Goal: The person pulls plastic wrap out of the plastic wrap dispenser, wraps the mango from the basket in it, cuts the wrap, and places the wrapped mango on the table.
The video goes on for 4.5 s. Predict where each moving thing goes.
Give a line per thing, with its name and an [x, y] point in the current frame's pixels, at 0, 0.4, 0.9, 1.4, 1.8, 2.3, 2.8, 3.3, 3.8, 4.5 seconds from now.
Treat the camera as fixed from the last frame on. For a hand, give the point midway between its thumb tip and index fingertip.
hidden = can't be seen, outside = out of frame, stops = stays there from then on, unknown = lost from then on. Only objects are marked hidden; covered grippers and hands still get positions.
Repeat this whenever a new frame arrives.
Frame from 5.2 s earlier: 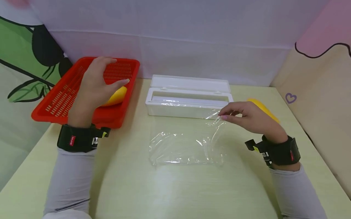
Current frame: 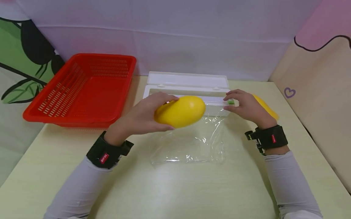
yellow mango: hidden [190, 126] [189, 134] [191, 138] [191, 140] [191, 140] [191, 140] stops
clear plastic wrap sheet: [188, 142] [188, 142] [188, 142] [187, 153] [187, 156] [187, 157] [186, 156] [184, 155] [182, 154] [187, 147]

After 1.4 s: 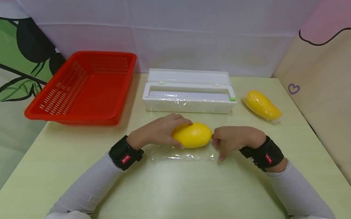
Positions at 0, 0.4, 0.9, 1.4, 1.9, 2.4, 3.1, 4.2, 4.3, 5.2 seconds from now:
yellow mango: [192, 136] [192, 138] [192, 138] [191, 137] [190, 137] [191, 137] [192, 135] [193, 131] [193, 131] [191, 124]
clear plastic wrap sheet: [186, 151] [186, 155] [186, 155] [185, 155] [183, 153] [181, 152] [186, 146] [192, 132] [192, 131] [188, 122]
left hand: [182, 135] [183, 138] [183, 138] [183, 138] [182, 137] [182, 137] [183, 141] [175, 130] [175, 129] [176, 118]
right hand: [214, 154] [216, 162] [215, 161] [211, 153] [202, 141] [197, 127] [197, 123] [198, 119] [198, 119] [201, 107]

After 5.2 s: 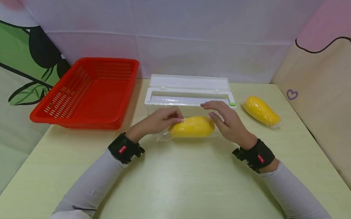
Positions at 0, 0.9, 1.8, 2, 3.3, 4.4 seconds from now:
yellow mango: [192, 127] [188, 122] [188, 118] [188, 117] stops
clear plastic wrap sheet: [190, 125] [183, 118] [187, 116] [187, 115] [191, 112] [190, 114]
left hand: [177, 121] [173, 112] [171, 108] [171, 104] [177, 115] [174, 117]
right hand: [201, 111] [189, 126] [192, 117] [192, 117] [196, 115] [197, 118]

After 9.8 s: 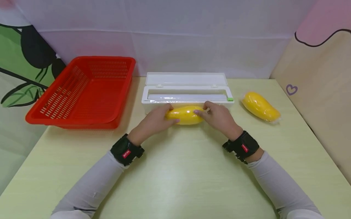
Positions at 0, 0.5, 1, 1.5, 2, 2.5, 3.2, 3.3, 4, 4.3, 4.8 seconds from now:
yellow mango: [185, 115] [185, 115] [185, 114] [184, 114] [184, 115] [185, 115] [184, 119] [185, 119] [186, 123] stops
left hand: [171, 116] [170, 117] [171, 116] [167, 113] [167, 115] [166, 118] [155, 103] [153, 102] [147, 100] stops
right hand: [194, 113] [194, 113] [192, 113] [194, 112] [193, 114] [193, 114] [195, 110] [195, 110] [224, 96] [226, 99] [225, 100]

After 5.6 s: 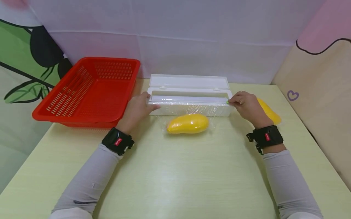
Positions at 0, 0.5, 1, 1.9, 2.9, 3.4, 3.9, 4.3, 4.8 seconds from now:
green slide cutter: [229, 102] [229, 102] [222, 103] [216, 103] [214, 102] [213, 102] [210, 102] stops
right hand: [224, 103] [223, 103] [217, 103] [211, 103] [209, 103] [207, 103] [205, 103] stops

